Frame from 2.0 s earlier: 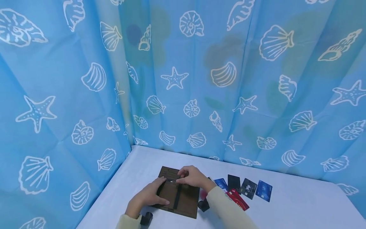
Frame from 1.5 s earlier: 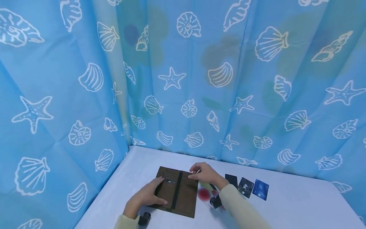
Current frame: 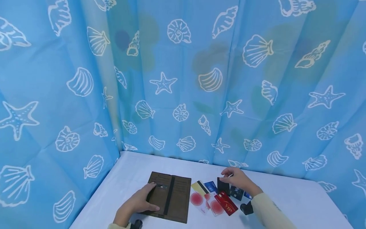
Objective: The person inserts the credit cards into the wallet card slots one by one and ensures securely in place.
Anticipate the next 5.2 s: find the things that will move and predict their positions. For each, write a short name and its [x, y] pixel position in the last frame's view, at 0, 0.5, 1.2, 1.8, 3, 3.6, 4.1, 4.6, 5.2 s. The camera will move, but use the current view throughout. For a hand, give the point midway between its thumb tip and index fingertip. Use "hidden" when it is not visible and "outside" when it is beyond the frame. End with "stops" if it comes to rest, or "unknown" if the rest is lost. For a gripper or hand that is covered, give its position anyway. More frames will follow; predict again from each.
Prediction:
blue VIP card: [248, 195] [248, 195] [248, 195] [248, 195] [252, 191] [251, 191] [251, 191] [252, 189] [257, 186]
right hand: [222, 175] [238, 175] [250, 176] [254, 179] [250, 186] [251, 186] [251, 186] [251, 185] [258, 178]

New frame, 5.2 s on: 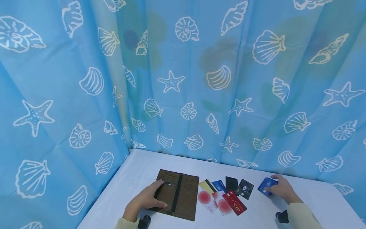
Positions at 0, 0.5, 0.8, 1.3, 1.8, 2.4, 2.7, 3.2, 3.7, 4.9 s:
blue VIP card: [267, 186] [262, 171] [249, 166] [230, 162] [219, 160] [202, 162] [195, 164] [185, 168] [179, 170] [172, 173]
right hand: [268, 179] [266, 166] [253, 161] [233, 156] [221, 155] [204, 156] [198, 157] [190, 162] [184, 163] [176, 166]

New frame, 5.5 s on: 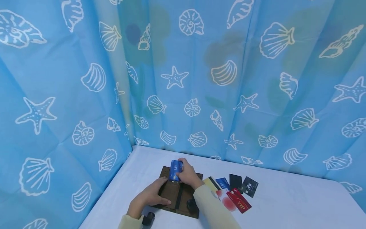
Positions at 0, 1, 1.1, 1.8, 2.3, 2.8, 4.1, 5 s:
blue VIP card: [176, 170] [175, 172] [175, 171] [175, 172] [175, 172] [175, 173] [173, 177] [172, 178]
right hand: [180, 163] [179, 166] [179, 166] [180, 167] [180, 167] [181, 168] [179, 173] [178, 175]

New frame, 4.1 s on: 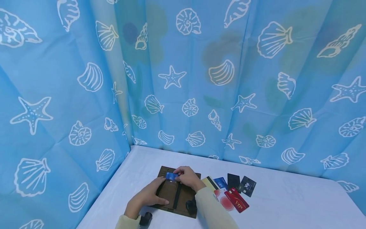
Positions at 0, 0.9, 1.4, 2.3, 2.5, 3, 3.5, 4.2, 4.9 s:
right hand: [177, 173] [176, 175] [176, 175] [176, 174] [176, 175] [176, 176] [176, 177] [175, 179] [192, 173]

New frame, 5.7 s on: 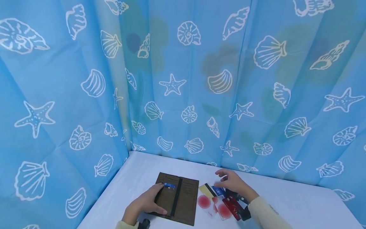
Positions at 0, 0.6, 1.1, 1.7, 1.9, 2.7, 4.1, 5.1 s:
red VIP card: [232, 207] [232, 207] [232, 207] [232, 207] [232, 207] [234, 207] [236, 208] [227, 193]
right hand: [216, 177] [227, 176] [234, 178] [239, 186] [238, 190] [231, 198] [231, 199] [225, 183]

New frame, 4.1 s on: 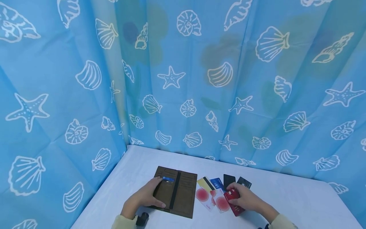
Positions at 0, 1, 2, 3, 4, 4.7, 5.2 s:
red VIP card: [234, 202] [225, 187] [217, 169] [201, 167] [189, 164] [179, 167] [175, 169]
right hand: [229, 193] [224, 178] [219, 161] [203, 159] [192, 156] [182, 158] [178, 161]

